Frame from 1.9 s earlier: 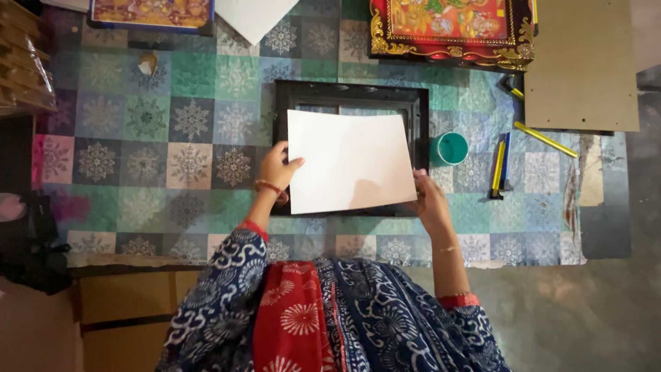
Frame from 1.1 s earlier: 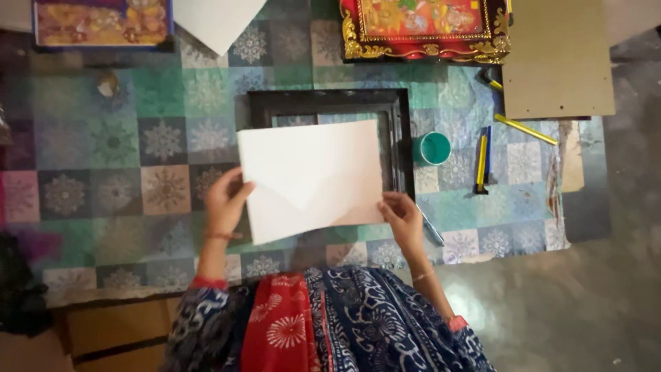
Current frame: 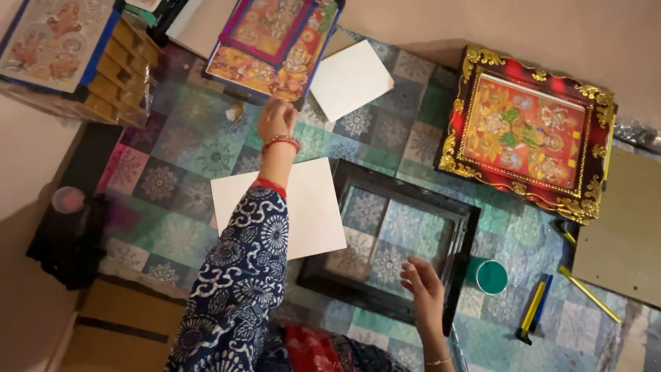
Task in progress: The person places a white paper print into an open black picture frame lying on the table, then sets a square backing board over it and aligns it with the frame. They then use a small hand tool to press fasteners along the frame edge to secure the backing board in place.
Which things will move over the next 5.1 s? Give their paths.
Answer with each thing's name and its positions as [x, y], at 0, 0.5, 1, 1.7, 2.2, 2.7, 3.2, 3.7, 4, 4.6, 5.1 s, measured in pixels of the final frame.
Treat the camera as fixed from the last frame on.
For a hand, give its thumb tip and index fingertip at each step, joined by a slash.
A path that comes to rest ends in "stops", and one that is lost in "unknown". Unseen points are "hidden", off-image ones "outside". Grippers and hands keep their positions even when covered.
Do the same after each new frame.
left hand: [281, 93]/[273, 87] [223, 130]/[218, 117] [241, 241]/[249, 221] [320, 224]/[330, 215] [328, 231]/[335, 212] [331, 232]/[332, 209] [330, 233]/[331, 209] [331, 232]/[332, 209] [331, 234]/[332, 211] [330, 236]/[331, 212] [325, 232]/[329, 211]
right hand: [411, 269]/[409, 261] [336, 225]/[356, 206] [422, 241]/[395, 225] [432, 273]/[435, 257] [434, 287]/[439, 273] [437, 284]/[443, 274] [436, 283]/[443, 276] [438, 280]/[443, 274] [436, 279]/[443, 275] [434, 275]/[443, 267] [436, 275]/[441, 267]

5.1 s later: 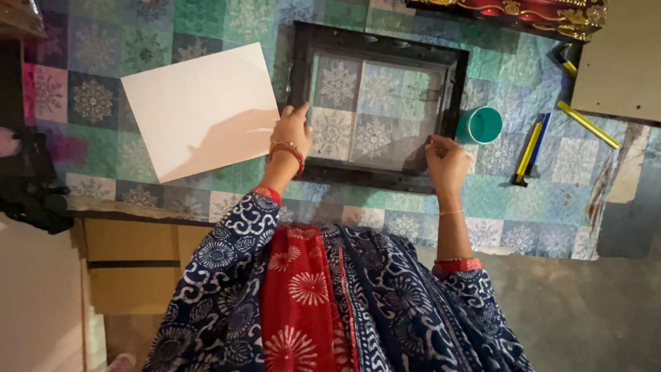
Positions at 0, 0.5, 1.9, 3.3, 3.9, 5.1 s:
left hand: [308, 128]/[307, 104] [300, 119]/[306, 103] [316, 157]/[322, 140] [338, 197]/[345, 170] [337, 196]/[343, 167] [321, 195]/[339, 174]
right hand: [429, 146]/[434, 138] [434, 145]/[433, 137] [433, 167]/[437, 154] [408, 191]/[420, 175] [410, 187]/[422, 174] [440, 90]/[435, 70]

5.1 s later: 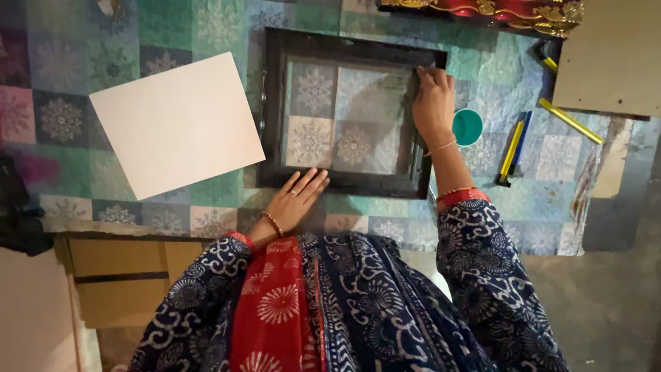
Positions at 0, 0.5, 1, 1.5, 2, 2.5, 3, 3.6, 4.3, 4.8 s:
white paper print: [178, 125] [178, 125] [178, 125] [178, 125] [178, 125] [178, 125] [197, 115] [205, 114] [332, 66] [360, 98]
left hand: [309, 198]/[326, 177] [316, 207]/[326, 180] [320, 206]/[327, 177] [323, 171]/[327, 155] [317, 171]/[329, 160] [202, 153]/[156, 148] [201, 154]/[143, 154] [202, 151]/[165, 148] [313, 130]/[279, 99] [299, 138]/[292, 117]
right hand: [424, 88]/[418, 67] [420, 96]/[421, 68] [419, 104]/[418, 77] [416, 100]/[420, 76] [417, 103]/[419, 79] [430, 151]/[441, 131] [389, 151]/[400, 131] [286, 137]/[300, 109] [406, 92]/[403, 86] [414, 123]/[434, 101]

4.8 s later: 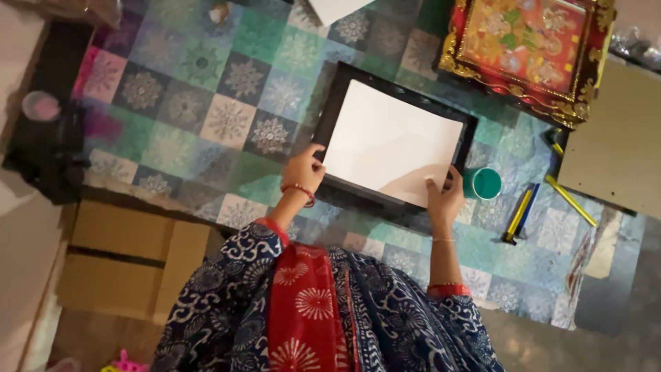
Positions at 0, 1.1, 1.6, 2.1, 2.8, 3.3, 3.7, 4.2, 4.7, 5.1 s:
white paper print: [391, 143] [386, 149] [385, 151] [386, 152] [362, 159] stops
brown backing board: [618, 139] [618, 139] [618, 139] [618, 139] [618, 139] [618, 139] [618, 139] outside [623, 194] [525, 149]
left hand: [323, 168]/[322, 148] [313, 174]/[320, 155] [310, 175]/[318, 155] [310, 175]/[318, 157] [307, 175]/[305, 153] [304, 164]/[299, 142] [316, 174]/[309, 152] [326, 167]/[326, 142] [359, 98]/[333, 21] [330, 184]/[335, 170]
right hand: [429, 179]/[449, 165] [431, 188]/[440, 177] [429, 192]/[438, 180] [429, 193]/[437, 181] [433, 199]/[445, 187] [568, 195]/[560, 196] [570, 185]/[564, 187] [617, 264]/[615, 262] outside outside

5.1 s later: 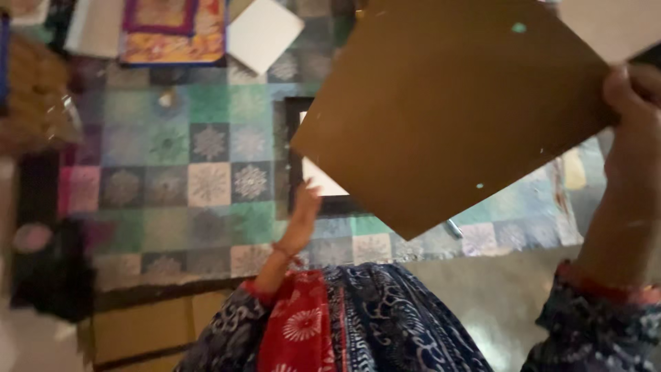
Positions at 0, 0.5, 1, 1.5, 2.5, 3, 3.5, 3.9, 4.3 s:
brown backing board: [454, 93] [395, 163] [380, 145] [370, 147] [353, 158] [351, 158] [352, 153] [352, 157] [351, 151]
left hand: [319, 201]/[319, 187] [325, 201]/[309, 182] [298, 196]/[291, 181] [298, 206]/[293, 189] [281, 220]/[276, 200] [298, 219]/[294, 194] [328, 225]/[340, 208] [342, 233]/[347, 206] [338, 243]/[347, 214]
right hand: [622, 75]/[617, 62] [488, 194]/[485, 188] [464, 180]/[459, 174] [450, 186]/[446, 181] [430, 203]/[434, 193] [414, 208]/[414, 188] [374, 219]/[383, 191] [389, 161]/[404, 138] [379, 136]/[399, 116]

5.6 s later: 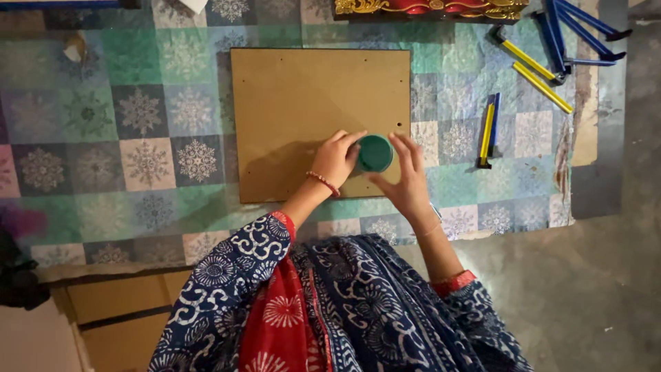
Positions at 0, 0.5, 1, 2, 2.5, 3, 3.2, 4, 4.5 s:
small green cup: [373, 154] [371, 164] [369, 161] [396, 157] [435, 148] [439, 147] stops
left hand: [357, 146]/[365, 134] [364, 151]/[369, 143] [362, 145]/[364, 139] [384, 153]/[389, 137] [428, 135]/[427, 129] [386, 114]/[387, 117] [369, 112]/[369, 115] [354, 127]/[355, 128] [358, 127]/[359, 129]
right hand: [372, 176]/[388, 139] [372, 165]/[366, 162] [367, 162]/[367, 160] [409, 151]/[410, 147] [448, 147]/[451, 142] [401, 120]/[400, 115] [393, 110]/[393, 103] [394, 81]/[393, 75] [397, 82]/[396, 79]

